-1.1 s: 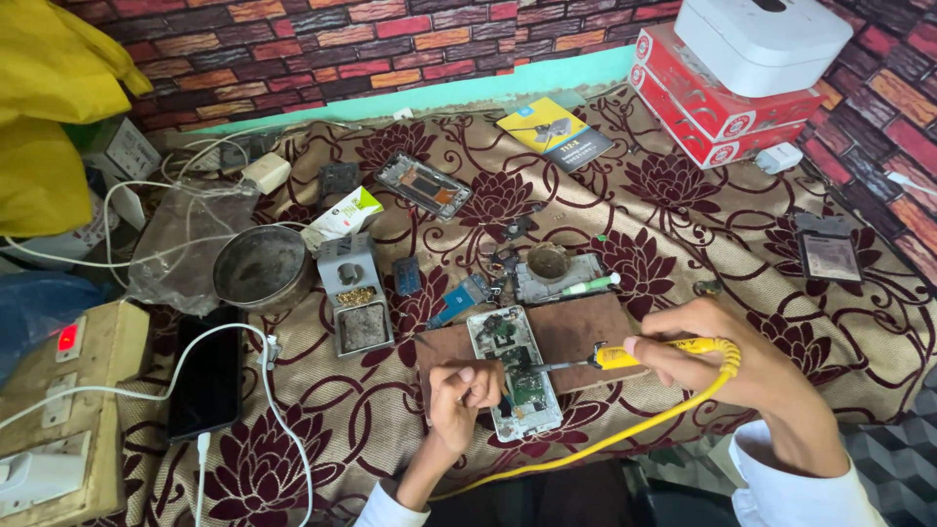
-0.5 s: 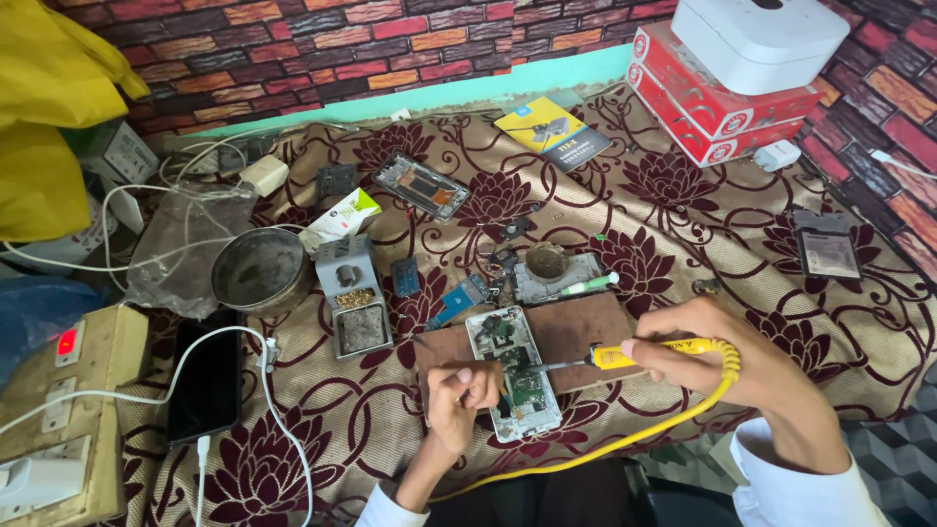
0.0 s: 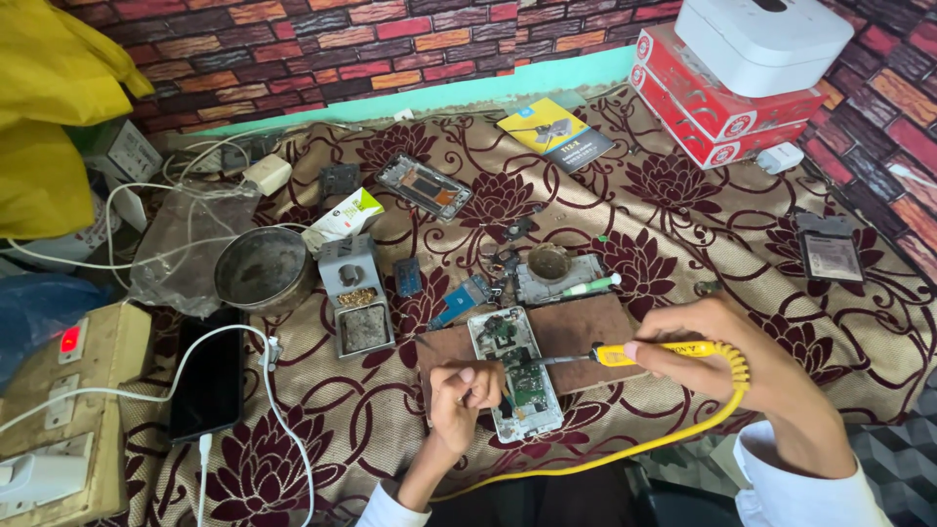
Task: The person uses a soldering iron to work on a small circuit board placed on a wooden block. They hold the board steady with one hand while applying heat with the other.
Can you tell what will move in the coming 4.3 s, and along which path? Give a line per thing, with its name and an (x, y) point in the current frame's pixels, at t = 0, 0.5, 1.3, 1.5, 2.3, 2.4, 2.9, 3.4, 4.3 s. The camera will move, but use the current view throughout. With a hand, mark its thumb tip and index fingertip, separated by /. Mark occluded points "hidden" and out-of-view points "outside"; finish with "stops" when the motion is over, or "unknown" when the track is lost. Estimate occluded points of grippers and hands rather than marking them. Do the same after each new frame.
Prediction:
yellow soldering iron: (618, 354) (616, 358) (616, 362) (616, 361) (625, 336) (623, 330) stops
left hand: (464, 372)/(464, 402) (465, 371)/(463, 400) (465, 372)/(463, 401) (466, 370)/(462, 398) (466, 368)/(462, 396) (466, 369)/(465, 399) (448, 362)/(453, 392) stops
right hand: (639, 360)/(650, 361) (637, 364)/(647, 359) (638, 372)/(649, 372) (640, 370)/(648, 373) (650, 335)/(646, 341) (651, 330)/(648, 335) (639, 329)/(636, 330) (635, 330)/(633, 335) (643, 329)/(639, 332)

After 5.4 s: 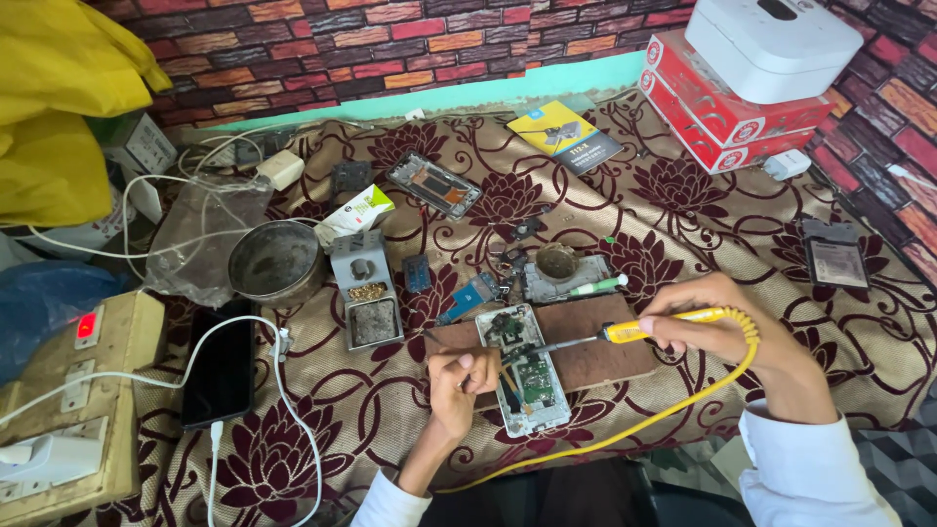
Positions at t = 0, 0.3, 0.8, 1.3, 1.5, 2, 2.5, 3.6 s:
yellow soldering iron: (625, 332) (628, 326) (631, 329) (631, 325) (633, 333) (633, 343) (640, 312) (626, 341)
thin metal tweezers: (457, 351) (457, 351) (456, 351) (445, 348) (437, 344) (438, 343) (420, 335) (453, 352)
left hand: (463, 357)/(463, 388) (463, 359)/(463, 388) (465, 359)/(463, 388) (444, 352)/(450, 383) (435, 351)/(436, 382) (437, 352)/(439, 381) (419, 347)/(430, 368) (449, 395)/(453, 392)
right hand: (651, 332)/(647, 335) (653, 325)/(648, 328) (656, 325)/(655, 335) (658, 324)/(656, 331) (659, 333)/(655, 338) (659, 342)/(653, 345) (666, 316)/(661, 319) (650, 344)/(642, 345)

